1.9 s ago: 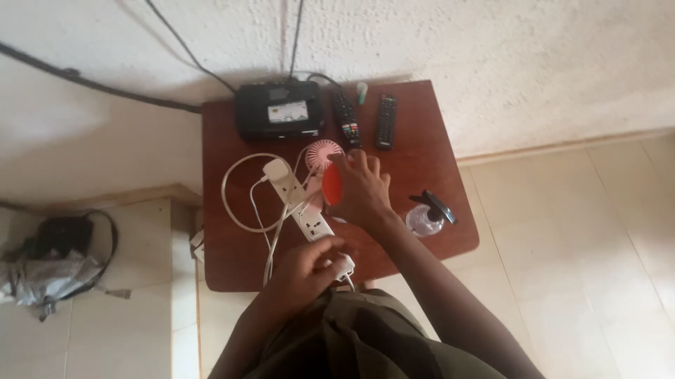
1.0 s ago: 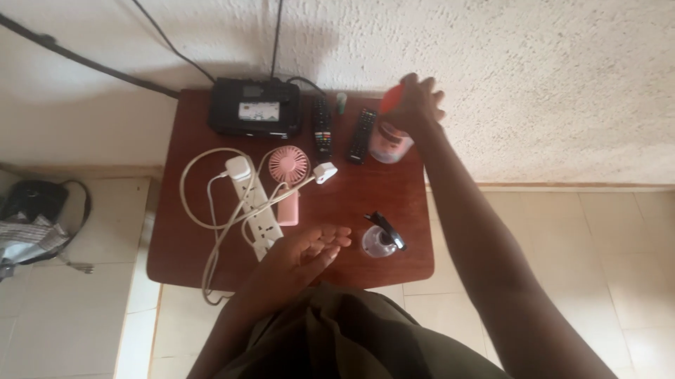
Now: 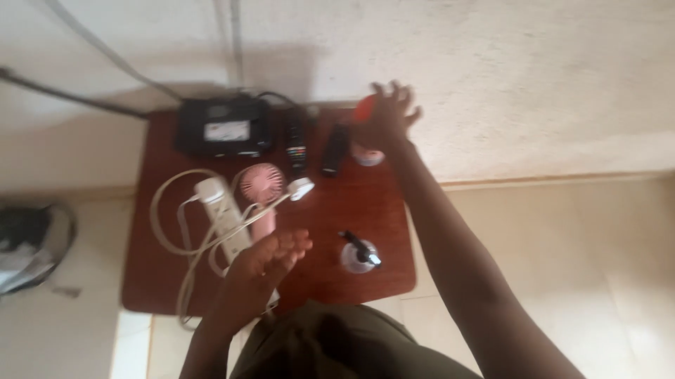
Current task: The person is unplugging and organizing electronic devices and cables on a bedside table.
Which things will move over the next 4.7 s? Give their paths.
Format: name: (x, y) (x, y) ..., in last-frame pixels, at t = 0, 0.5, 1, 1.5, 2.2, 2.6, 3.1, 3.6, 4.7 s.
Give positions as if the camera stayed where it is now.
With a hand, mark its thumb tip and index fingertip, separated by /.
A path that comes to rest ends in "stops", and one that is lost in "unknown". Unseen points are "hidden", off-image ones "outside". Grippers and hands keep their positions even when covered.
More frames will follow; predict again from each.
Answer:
large white charger adapter: (210, 191) (210, 191) (187, 205) (207, 204) (212, 197) (217, 191) (215, 193) hidden (175, 182)
white charging cable: (187, 234) (187, 234) (187, 234) (187, 234) (187, 234) (187, 234) (187, 234) hidden (181, 247)
white power strip: (234, 240) (234, 240) (222, 261) (214, 259) (209, 253) (212, 257) (213, 253) (202, 256) (178, 256)
left hand: (290, 255)/(301, 236) (180, 258)/(182, 242) (185, 217)/(175, 197) (205, 205)/(203, 185) (210, 194)/(207, 190) (212, 189)/(212, 182) (209, 190)/(210, 177) (211, 191)/(211, 179) (177, 186)/(177, 173)
right hand: (346, 127)/(374, 81) (248, 205)/(241, 202) (205, 210)/(186, 186) (213, 211)/(207, 177) (215, 213)/(208, 185) (218, 202)/(213, 176) (221, 206)/(212, 176) (216, 212)/(210, 181) (195, 205)/(201, 174)

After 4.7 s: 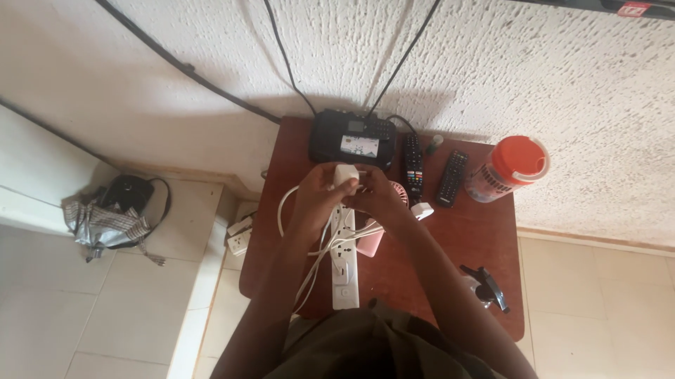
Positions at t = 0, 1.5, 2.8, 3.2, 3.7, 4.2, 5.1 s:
large white charger adapter: (346, 175) (407, 166) (479, 172) (443, 211) (432, 190) (435, 189) (449, 231)
white charging cable: (325, 234) (327, 241) (384, 173) (406, 154) (396, 183) (387, 163) (388, 163)
left hand: (351, 180)/(344, 167) (349, 189)/(349, 187) (327, 186)/(335, 195) (390, 161)/(394, 171) (386, 203)/(378, 176) (338, 195)/(340, 177) (348, 198)/(347, 176)
right hand: (347, 199)/(353, 171) (414, 169)/(416, 154) (502, 140)/(483, 151) (441, 185)/(433, 187) (431, 184)/(423, 180) (433, 203)/(431, 179) (432, 229)/(452, 200)

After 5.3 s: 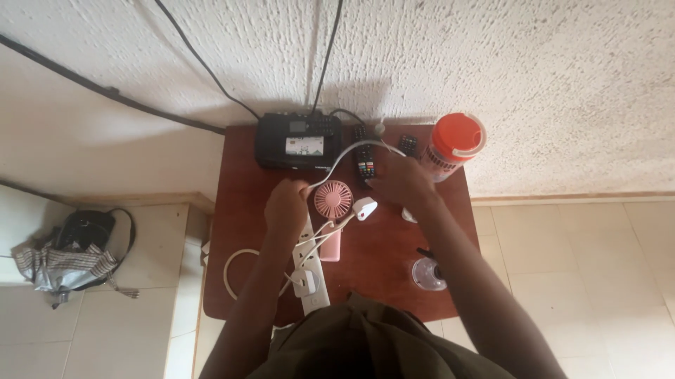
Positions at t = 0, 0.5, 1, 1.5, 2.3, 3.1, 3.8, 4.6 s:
white charging cable: (346, 151) (330, 134) (340, 131) (330, 90) (326, 145) (334, 171) (333, 212) (329, 167)
left hand: (305, 191)/(305, 190) (286, 166)/(290, 167) (319, 175)/(317, 174) (321, 171)/(331, 163) (302, 186)/(309, 188) (265, 160)/(321, 164) (324, 207)/(335, 194) (304, 178)/(306, 175)
right hand: (370, 185)/(386, 170) (389, 116)/(383, 116) (369, 172)/(369, 126) (354, 159)/(355, 117) (362, 161)/(352, 158) (371, 174)/(355, 164) (342, 203)/(325, 177) (344, 169)/(339, 165)

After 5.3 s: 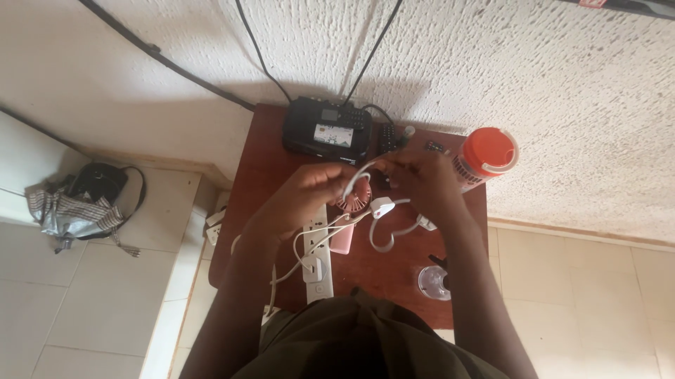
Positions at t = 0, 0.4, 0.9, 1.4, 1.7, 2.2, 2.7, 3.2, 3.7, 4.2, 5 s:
white charging cable: (364, 172) (358, 160) (367, 183) (358, 163) (375, 192) (361, 175) (356, 155) (365, 188) (359, 176) (360, 146) (373, 177)
left hand: (353, 183)/(368, 188) (343, 160)/(358, 158) (361, 192)/(369, 186) (354, 174)/(357, 165) (367, 201)/(377, 201) (357, 180)/(362, 173) (347, 160)/(357, 148) (354, 187)/(371, 184) (358, 185)/(360, 177) (349, 158)/(366, 137) (351, 177)/(375, 176)
right hand: (383, 168)/(378, 165) (366, 179)/(361, 181) (391, 164)/(383, 165) (358, 201)/(354, 194) (388, 168)/(385, 161) (369, 195)/(365, 191) (354, 207)/(344, 197) (387, 169)/(386, 166) (381, 204)/(368, 189) (380, 186)/(376, 177) (395, 178)/(392, 167)

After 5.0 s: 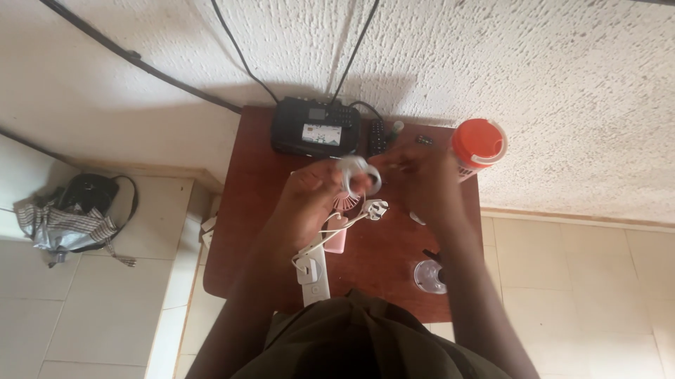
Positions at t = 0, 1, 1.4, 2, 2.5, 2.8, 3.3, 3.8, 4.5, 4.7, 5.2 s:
white charging cable: (359, 175) (361, 183) (337, 150) (343, 179) (337, 180) (345, 184) (339, 178) (349, 190) (359, 194) (354, 184) (345, 179)
left hand: (335, 176)/(360, 174) (348, 185)/(364, 181) (330, 163)/(339, 154) (325, 166)/(343, 178) (320, 164)/(336, 187) (339, 170)/(351, 185) (330, 176)/(342, 180) (346, 193)/(351, 194) (356, 195)/(361, 185) (348, 180)/(361, 178) (340, 173)/(342, 166)
right hand: (381, 175)/(378, 163) (377, 173)/(368, 158) (361, 188)/(357, 174) (358, 179)/(351, 171) (350, 191)/(341, 175) (356, 189)/(347, 181) (369, 190)/(361, 175) (347, 199)/(345, 175) (380, 178)/(381, 169) (377, 177)/(375, 168) (359, 192)/(357, 183)

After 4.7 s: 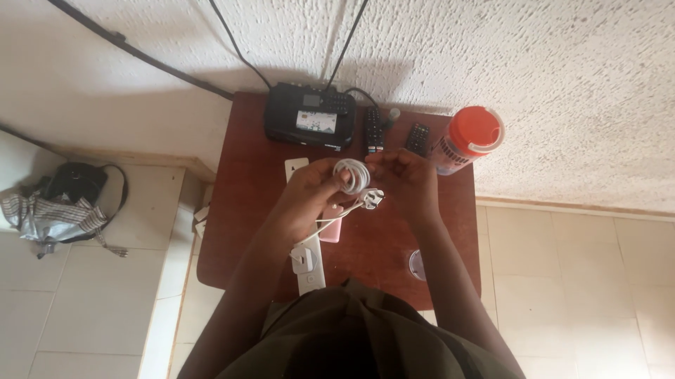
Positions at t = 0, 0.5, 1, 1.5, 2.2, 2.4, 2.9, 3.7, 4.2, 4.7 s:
white charging cable: (351, 176) (341, 171) (338, 173) (340, 181) (346, 184) (338, 176) (334, 175) (352, 193) (357, 200) (355, 196)
left hand: (345, 172)/(358, 170) (337, 165)/(339, 158) (331, 165)/(335, 167) (333, 174)/(334, 169) (340, 186)/(343, 173) (332, 179)/(334, 173) (333, 175)/(331, 166) (345, 189)/(339, 185) (348, 191)/(340, 188) (349, 193)/(347, 177)
right hand: (374, 168)/(372, 160) (356, 184)/(354, 175) (356, 180)/(350, 171) (375, 174)/(376, 163) (368, 171)/(371, 162) (347, 184)/(351, 174) (346, 190)/(345, 181) (346, 193)/(348, 181) (356, 192)/(360, 187) (363, 191)/(360, 177)

